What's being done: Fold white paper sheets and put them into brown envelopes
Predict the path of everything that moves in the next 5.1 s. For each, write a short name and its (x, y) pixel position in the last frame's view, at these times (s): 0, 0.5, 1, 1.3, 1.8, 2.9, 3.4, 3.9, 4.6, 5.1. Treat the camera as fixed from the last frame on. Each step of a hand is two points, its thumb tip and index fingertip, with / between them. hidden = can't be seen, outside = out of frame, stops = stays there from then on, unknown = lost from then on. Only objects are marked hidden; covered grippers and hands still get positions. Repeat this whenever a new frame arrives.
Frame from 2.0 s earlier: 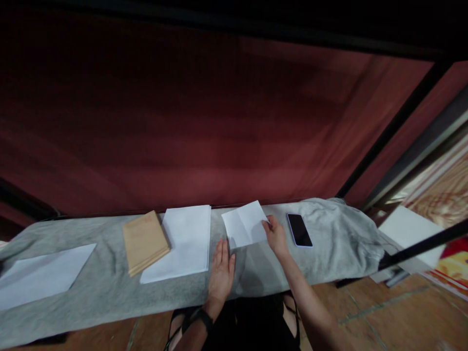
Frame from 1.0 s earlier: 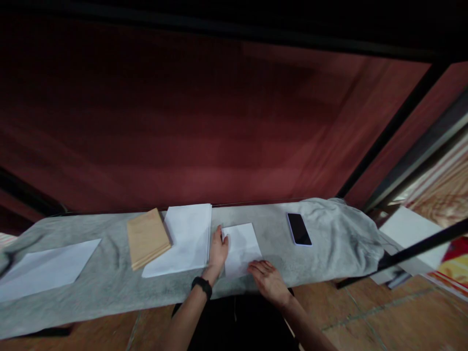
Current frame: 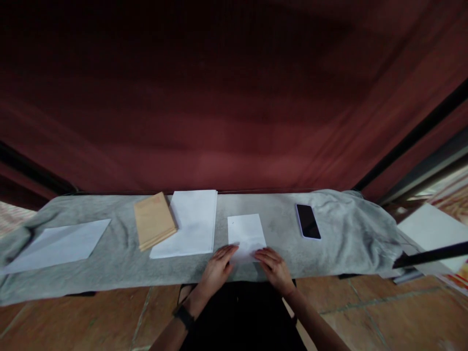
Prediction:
folded white paper sheet: (246, 239) (245, 239) (245, 231) stops
left hand: (232, 265)/(240, 250) (230, 257)/(234, 255) (230, 236)/(230, 242) (230, 232)/(229, 235) (230, 230)/(227, 231) (245, 241)/(246, 228) (241, 240)/(238, 226) (255, 240)/(252, 227) (244, 244)/(246, 229) (253, 270)/(252, 247)
right hand: (262, 262)/(253, 257) (265, 257)/(258, 253) (262, 236)/(261, 238) (261, 233)/(261, 234) (259, 232)/(258, 223) (253, 235)/(254, 224) (253, 238)/(254, 225) (259, 241)/(257, 227) (250, 243)/(248, 229) (254, 252)/(249, 238)

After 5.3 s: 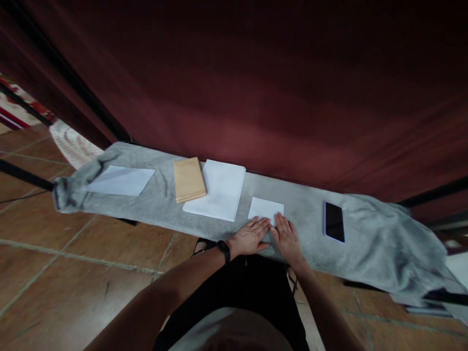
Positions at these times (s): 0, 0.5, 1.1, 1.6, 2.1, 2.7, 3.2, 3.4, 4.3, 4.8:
left hand: (269, 246)/(270, 227) (268, 247)/(270, 227) (267, 225)/(267, 212) (263, 214)/(260, 201) (259, 213)/(257, 200) (263, 213)/(256, 200) (264, 213)/(256, 199) (266, 216)/(264, 204) (275, 213)/(277, 204) (262, 214)/(259, 201)
right hand: (274, 231)/(275, 217) (272, 228)/(272, 215) (272, 222)/(273, 210) (273, 220)/(277, 209) (267, 214)/(269, 205) (273, 214)/(278, 204) (275, 230)/(277, 219) stops

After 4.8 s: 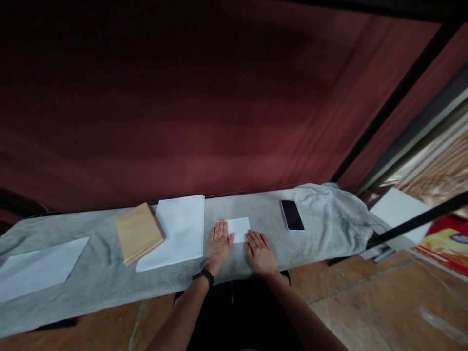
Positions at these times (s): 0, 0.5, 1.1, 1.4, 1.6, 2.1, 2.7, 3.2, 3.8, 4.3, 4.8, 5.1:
left hand: (231, 236)/(225, 224) (221, 247)/(229, 237) (224, 231)/(223, 229) (227, 243)/(221, 230) (224, 243)/(223, 230) (243, 249)/(240, 236) (252, 242)/(251, 231) (245, 239)/(243, 227) (232, 241)/(227, 228) (231, 242)/(225, 230) (248, 252)/(250, 240) (252, 241)/(254, 229)
right hand: (249, 246)/(245, 236) (249, 247)/(245, 236) (254, 227)/(252, 231) (253, 227)/(251, 228) (253, 230)/(251, 222) (245, 255)/(241, 240) (250, 255)/(248, 239) (250, 251)/(249, 238) (245, 240)/(247, 226) (250, 243)/(252, 229) (256, 254)/(251, 243) (256, 257)/(251, 246)

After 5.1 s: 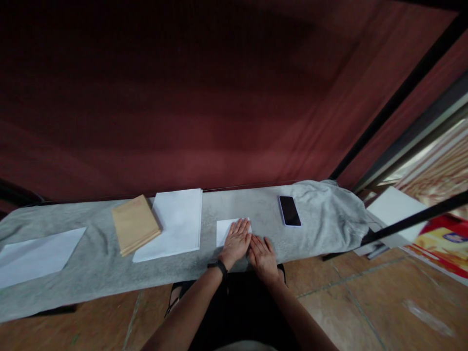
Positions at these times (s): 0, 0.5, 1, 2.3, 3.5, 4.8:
left hand: (249, 235)/(250, 224) (243, 235)/(242, 222) (226, 240)/(223, 226) (239, 244)/(235, 229) (251, 234)/(250, 222) (234, 244)/(230, 230)
right hand: (252, 251)/(248, 240) (251, 251)/(248, 240) (250, 227)/(244, 221) (247, 243)/(246, 231) (258, 253)/(251, 242) (248, 235)/(247, 223)

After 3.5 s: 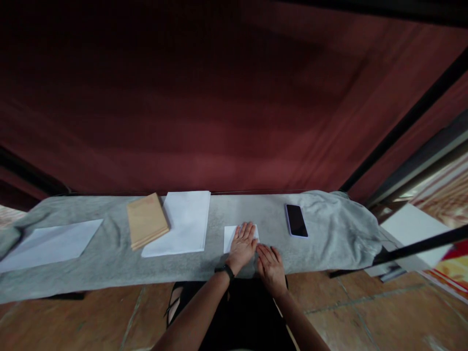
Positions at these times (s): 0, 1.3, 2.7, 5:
left hand: (256, 240)/(255, 228) (239, 249)/(235, 233) (259, 245)/(258, 231) unknown
right hand: (262, 260)/(255, 248) (253, 240)/(252, 228) (257, 259)/(253, 250) (257, 236)/(256, 238)

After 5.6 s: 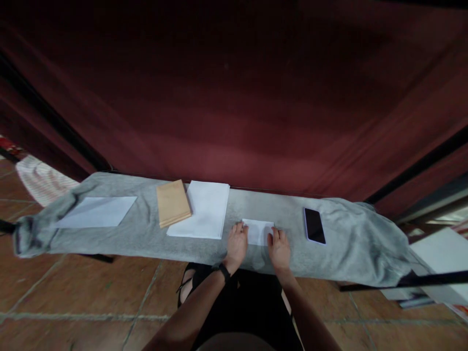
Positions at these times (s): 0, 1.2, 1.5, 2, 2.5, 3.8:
left hand: (242, 234)/(248, 228) (271, 236)/(274, 225) (268, 235)/(268, 223) (255, 234)/(254, 220) (254, 244)/(257, 232) (257, 251)/(260, 237)
right hand: (271, 236)/(270, 228) (272, 251)/(268, 239) (273, 252)/(268, 240) (273, 251)/(269, 240) (273, 245)/(268, 235) (265, 254)/(265, 240)

